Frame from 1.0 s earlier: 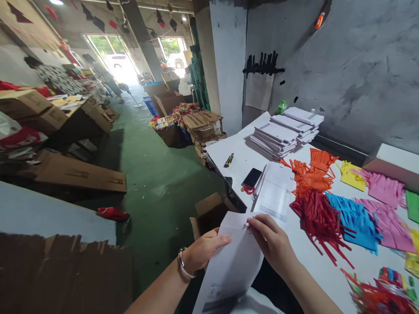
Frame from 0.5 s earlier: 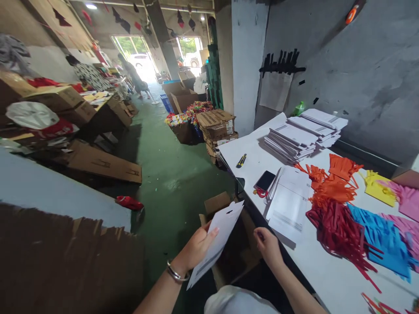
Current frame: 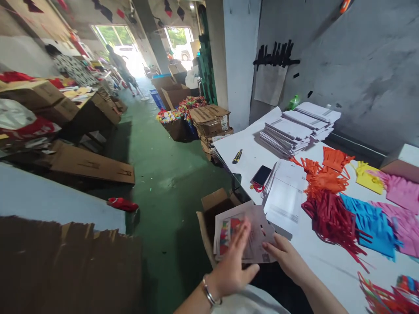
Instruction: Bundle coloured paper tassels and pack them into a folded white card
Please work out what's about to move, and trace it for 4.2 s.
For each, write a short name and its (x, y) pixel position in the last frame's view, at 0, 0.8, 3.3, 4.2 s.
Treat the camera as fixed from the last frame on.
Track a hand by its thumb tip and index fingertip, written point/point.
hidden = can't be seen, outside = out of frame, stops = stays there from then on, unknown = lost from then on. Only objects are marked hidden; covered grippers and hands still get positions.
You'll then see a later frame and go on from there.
white folded packaging card: (244, 234) (244, 277) (290, 266) outside
left hand: (250, 258)/(247, 221) (257, 251)/(264, 250) (285, 236)/(287, 230) outside
right hand: (262, 244)/(255, 236) (276, 248)/(271, 243) (364, 302)/outside unknown

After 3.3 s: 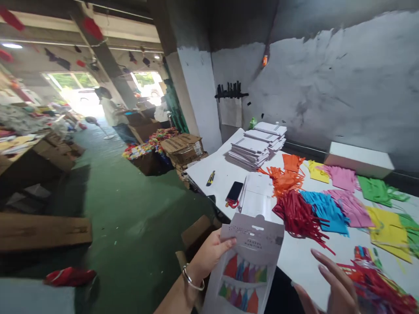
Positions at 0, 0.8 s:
white folded packaging card: (246, 266) outside
left hand: (239, 239)/(244, 234) outside/(414, 245)
right hand: (298, 272)/(319, 254) outside

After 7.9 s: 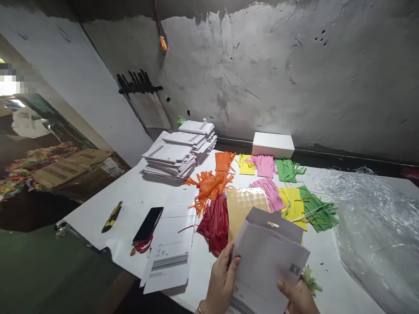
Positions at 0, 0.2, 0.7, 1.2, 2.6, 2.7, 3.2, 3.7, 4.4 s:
white folded packaging card: (267, 264) (261, 265) (254, 289) (265, 308) (256, 309) (255, 308) (260, 308) (257, 306) (257, 309)
left hand: (233, 256)/(234, 238) (232, 258)/(233, 238) (238, 293)/(242, 267) (227, 294)/(229, 270) (216, 289)/(208, 279) (215, 290)/(208, 282) (220, 296)/(216, 291) (218, 286)/(219, 281) (217, 297)/(208, 293)
right hand: (277, 273)/(270, 266) (294, 261)/(291, 250) (257, 281)/(258, 291) unknown

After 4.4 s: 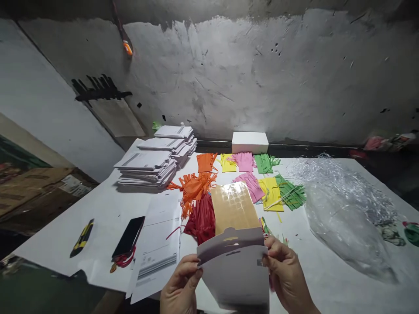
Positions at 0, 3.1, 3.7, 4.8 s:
white folded packaging card: (234, 270) (241, 279) (224, 289) (231, 292)
left hand: (200, 270)/(193, 271) (212, 278)/(210, 267) (218, 289)/(222, 272) (223, 284)/(226, 273)

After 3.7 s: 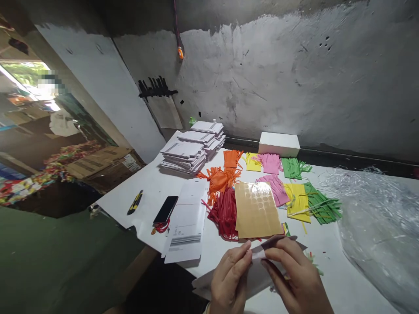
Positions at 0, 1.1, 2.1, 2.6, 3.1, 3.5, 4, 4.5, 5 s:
white folded packaging card: (254, 270) (260, 276) (262, 278) (262, 282) (261, 279) (259, 270) (263, 275) (260, 274) (252, 254)
left hand: (246, 270)/(254, 255) (251, 267)/(256, 258) (252, 274)/(263, 258) (255, 275)/(267, 261) (261, 268)/(268, 268) (264, 264)/(270, 255) (262, 263)/(270, 257) (252, 248)/(259, 249) (219, 228)/(217, 224)
right hand: (268, 262)/(263, 260) (276, 261)/(279, 258) (279, 265)/(270, 262) (283, 260)/(276, 265) (280, 258)/(278, 268) (279, 255)/(278, 264) (279, 261)/(273, 256) (283, 252)/(279, 243) (288, 256)/(284, 237)

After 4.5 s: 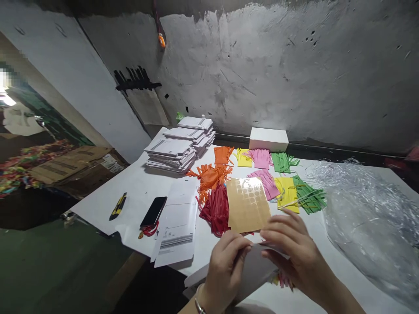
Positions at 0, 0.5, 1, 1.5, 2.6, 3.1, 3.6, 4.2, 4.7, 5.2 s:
white folded packaging card: (252, 270) (244, 251) (247, 253) (256, 257) (262, 269) (267, 273) (265, 281) (245, 266) (229, 284) (232, 285)
left hand: (243, 245)/(250, 246) (209, 228)/(207, 224) (210, 238)/(206, 233) (219, 240)/(224, 231) (226, 233)/(236, 223) (238, 241)/(247, 238) (235, 241)/(254, 243) (245, 236)/(260, 230) (256, 233)/(255, 222) (267, 230)/(261, 230)
right hand: (273, 247)/(270, 238) (279, 249)/(274, 231) (280, 240)/(282, 240) (286, 235)/(287, 229) (299, 231)/(294, 222) (290, 232)/(288, 243) (292, 239)/(281, 243) (267, 238)/(255, 219) (263, 250)/(255, 232) (272, 249)/(263, 231)

